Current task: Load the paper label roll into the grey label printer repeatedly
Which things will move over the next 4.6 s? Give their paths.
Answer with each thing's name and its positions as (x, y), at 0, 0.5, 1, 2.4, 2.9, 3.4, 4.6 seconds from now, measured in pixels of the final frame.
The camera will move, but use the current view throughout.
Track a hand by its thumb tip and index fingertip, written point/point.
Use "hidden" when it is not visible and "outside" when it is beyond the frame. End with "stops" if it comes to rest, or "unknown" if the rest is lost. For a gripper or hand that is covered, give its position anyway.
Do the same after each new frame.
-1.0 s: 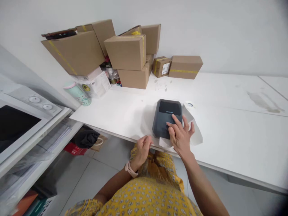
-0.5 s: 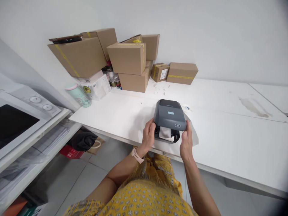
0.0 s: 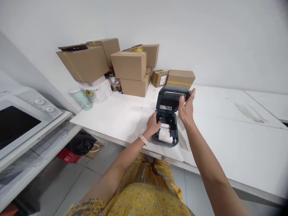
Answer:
thin white label roll: (165, 128) (164, 126) (177, 120) (193, 129) stops
thick white label roll: (185, 114) (185, 114) (185, 114) (186, 115) (188, 109) (165, 118) (165, 121)
right hand: (181, 97)/(194, 87) (166, 122)/(162, 122) (176, 124)/(172, 118) (183, 119)/(184, 111) (185, 111)/(186, 102) (164, 125)/(161, 117) (157, 137)/(157, 129)

